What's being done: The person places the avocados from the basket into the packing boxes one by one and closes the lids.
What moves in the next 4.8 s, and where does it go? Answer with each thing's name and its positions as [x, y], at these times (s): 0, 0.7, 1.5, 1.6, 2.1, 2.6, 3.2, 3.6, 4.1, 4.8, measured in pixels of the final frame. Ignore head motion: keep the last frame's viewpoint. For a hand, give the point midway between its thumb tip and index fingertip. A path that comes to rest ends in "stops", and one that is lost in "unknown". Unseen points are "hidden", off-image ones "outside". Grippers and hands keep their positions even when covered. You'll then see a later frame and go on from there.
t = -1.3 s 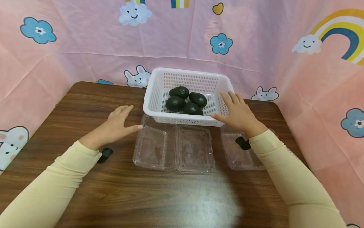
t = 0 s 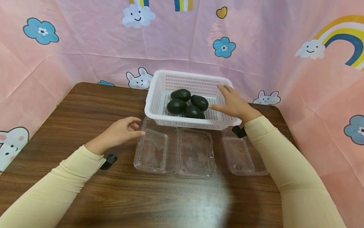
left hand: [137, 126] [137, 130] [139, 132] [139, 132] [138, 133] [137, 136] stops
right hand: [207, 96] [204, 94] [201, 92] [202, 91] [200, 91] [197, 94] [194, 96] [196, 97] [196, 98] [194, 101]

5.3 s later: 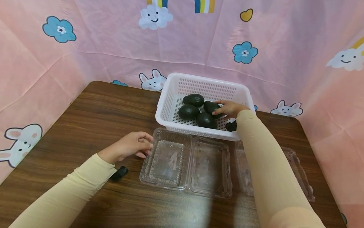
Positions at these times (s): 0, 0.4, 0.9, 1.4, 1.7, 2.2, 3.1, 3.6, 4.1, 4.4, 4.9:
dark green avocado: [213, 109] [213, 110] [215, 109] [217, 108] [218, 107] [219, 103] [218, 103] [211, 108] [208, 116] [203, 123] [196, 131]
right hand: [208, 107] [208, 108] [210, 107] [212, 106] [213, 105] [214, 102] [213, 102] [207, 107] [203, 115] [199, 122] [192, 131]

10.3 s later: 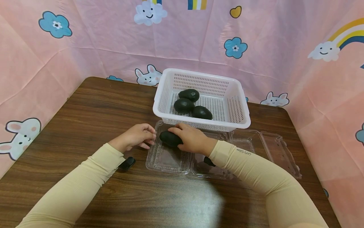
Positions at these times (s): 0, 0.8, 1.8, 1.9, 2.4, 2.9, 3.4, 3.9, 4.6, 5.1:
right hand: [167, 138] [169, 136] [170, 134] [170, 133] [174, 125] [178, 118] [186, 108] [191, 101] [195, 96] [195, 96]

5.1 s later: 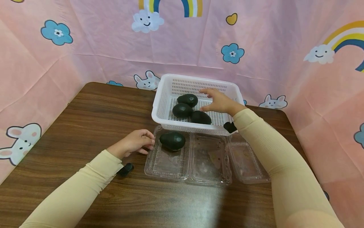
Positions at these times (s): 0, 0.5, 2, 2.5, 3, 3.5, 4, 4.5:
right hand: [193, 100] [194, 102] [195, 109] [194, 111] [194, 114] stops

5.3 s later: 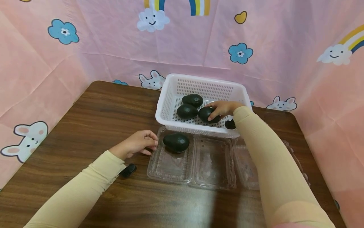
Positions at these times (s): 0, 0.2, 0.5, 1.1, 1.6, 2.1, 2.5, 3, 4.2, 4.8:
dark green avocado: [209, 115] [210, 114] [211, 113] [213, 110] [214, 108] [216, 109] [218, 109] [217, 110] [209, 121] [197, 134]
right hand: [200, 114] [201, 113] [202, 111] [204, 109] [206, 107] [207, 107] [209, 108] [208, 108] [200, 120] [189, 132]

